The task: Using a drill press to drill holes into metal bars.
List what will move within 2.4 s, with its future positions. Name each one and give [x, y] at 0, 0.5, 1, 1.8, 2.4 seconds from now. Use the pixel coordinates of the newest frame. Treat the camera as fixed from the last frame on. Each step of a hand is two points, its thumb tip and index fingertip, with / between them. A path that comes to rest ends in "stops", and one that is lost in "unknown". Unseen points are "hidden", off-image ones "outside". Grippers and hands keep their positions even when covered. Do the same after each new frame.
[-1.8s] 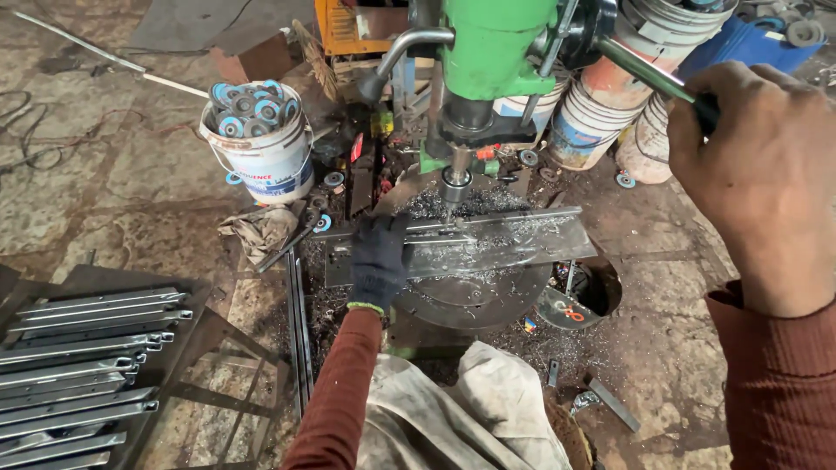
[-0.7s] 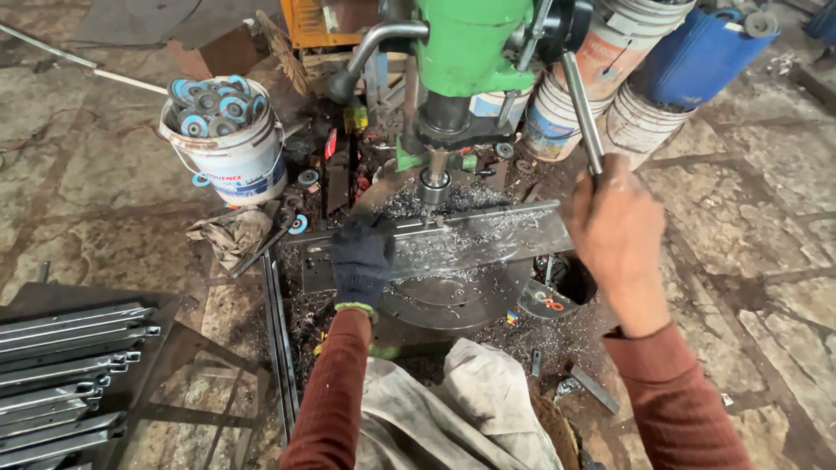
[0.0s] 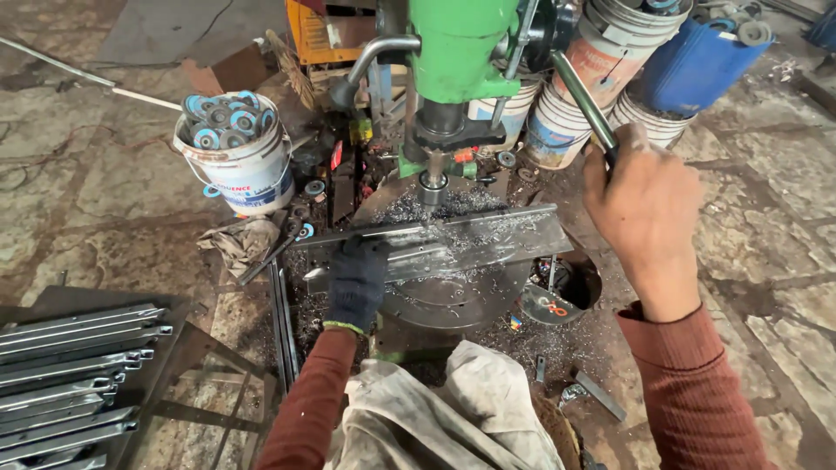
drill press feed lever: [587, 104] [583, 106] [581, 103] [579, 110] [567, 121]
square metal bar: [379, 258] [381, 266] [369, 256] [383, 240] [382, 237]
left hand: [375, 262]/[381, 246] [391, 264]/[389, 242] [387, 252]/[390, 236] [396, 245]/[399, 237] [391, 248]/[392, 249]
right hand: [593, 149]/[618, 151] [592, 152]/[617, 148] [586, 155]/[614, 150] [585, 164]/[605, 158] [568, 181]/[583, 170]

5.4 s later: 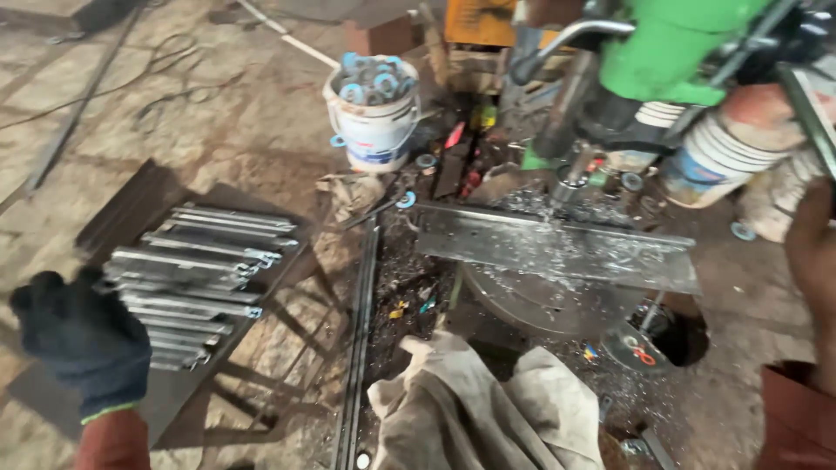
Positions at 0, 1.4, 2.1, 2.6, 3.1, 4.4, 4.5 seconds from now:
drill press feed lever: [810, 120] outside outside [827, 139] [781, 153] [825, 136] [815, 138]
square metal bar: hidden [499, 231] [495, 239] [501, 228] [500, 225] [515, 232] [519, 230]
left hand: [109, 295]/[101, 283] [499, 244]/[499, 234] [500, 241]/[495, 230] [504, 240]/[505, 229] [506, 235]/[505, 226] [515, 238]/[513, 228] [523, 240]/[522, 232]
right hand: [814, 216]/[816, 206] outside outside [829, 199]/outside [758, 220]/[790, 207] [833, 196]/outside [817, 196]/outside

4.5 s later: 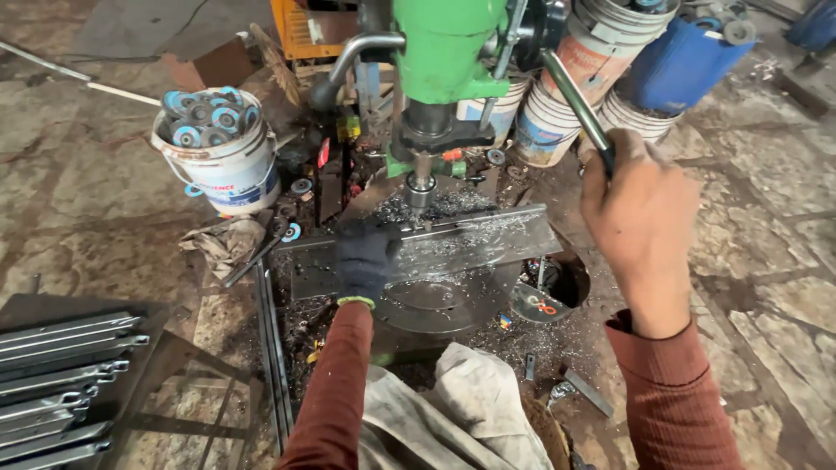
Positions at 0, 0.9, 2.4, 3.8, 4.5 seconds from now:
drill press feed lever: [579, 104] [554, 124] [578, 98] [580, 106] [568, 114]
right hand: [594, 153]/[609, 145] [549, 184]/[572, 164] [591, 155]/[608, 134] [591, 166]/[610, 143] [574, 179]/[594, 154]

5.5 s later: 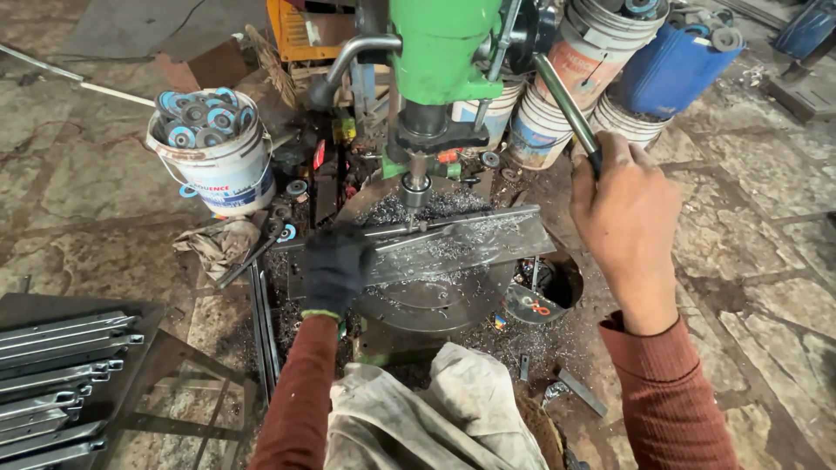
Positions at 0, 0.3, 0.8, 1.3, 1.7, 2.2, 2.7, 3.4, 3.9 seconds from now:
drill press feed lever: [568, 107] [564, 106] [561, 112] [553, 122] [573, 103] [576, 99] [568, 104] stops
square metal bar: [370, 244] [367, 241] [364, 241] [366, 237] [364, 241] [348, 255] [318, 259] [339, 264] [361, 245]
left hand: [373, 253]/[362, 246] [372, 250]/[371, 227] [369, 244]/[365, 239] [370, 244]/[365, 238] [371, 250]/[366, 244] [333, 268]/[339, 260] [323, 263]/[315, 250] [328, 276]/[323, 262] [370, 253]/[370, 238]
right hand: [585, 161]/[597, 140] [579, 165]/[593, 146] [575, 172]/[591, 147] [551, 187]/[571, 165] [591, 145]/[605, 137] [588, 141]/[607, 141] [583, 146]/[602, 142] [582, 147]/[601, 144] [576, 154]/[592, 143]

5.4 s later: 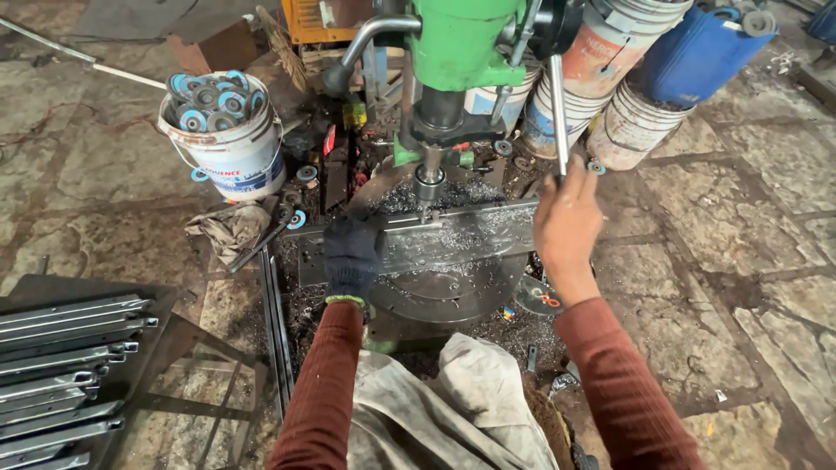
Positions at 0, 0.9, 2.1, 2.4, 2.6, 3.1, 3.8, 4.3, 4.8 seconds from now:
drill press feed lever: [559, 115] [598, 91] [589, 102] [572, 117] [581, 109] [574, 112] [602, 84] [625, 62] [624, 81]
square metal bar: [376, 227] [378, 243] [395, 227] [395, 230] [393, 228] [392, 228] [364, 264] hidden hidden
left hand: [383, 233]/[380, 223] [378, 236]/[375, 235] [403, 236]/[401, 231] [403, 233]/[402, 225] [401, 235]/[401, 225] [401, 235]/[400, 227] [376, 270]/[367, 256] unknown
right hand: [549, 179]/[572, 156] [616, 150]/[632, 128] [598, 164]/[619, 138] [569, 183]/[594, 156] [585, 173]/[608, 148] [574, 179]/[597, 154] [628, 136]/[634, 108] [653, 102]/[666, 90] [638, 123]/[656, 108]

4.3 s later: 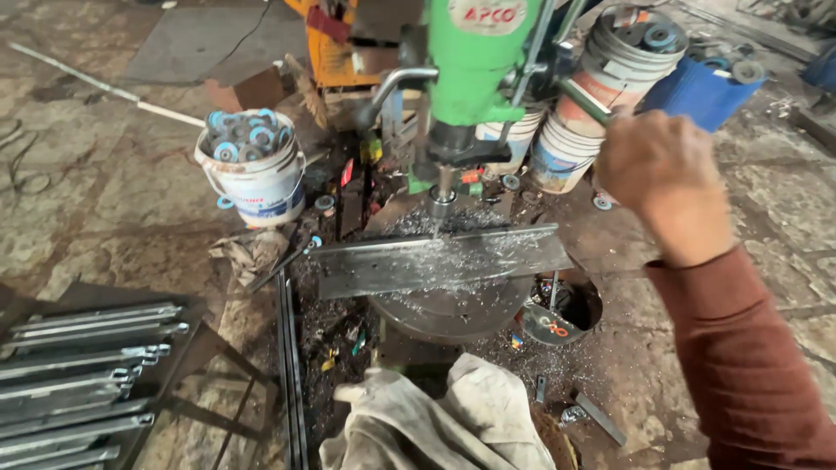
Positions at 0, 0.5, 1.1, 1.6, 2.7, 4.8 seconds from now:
drill press feed lever: [590, 106] [591, 121] [567, 127] [568, 130] [577, 119] hidden
right hand: [616, 139]/[629, 129] [604, 157]/[621, 144] [580, 176]/[595, 159] [587, 174]/[596, 156] [587, 161]/[608, 147] unknown

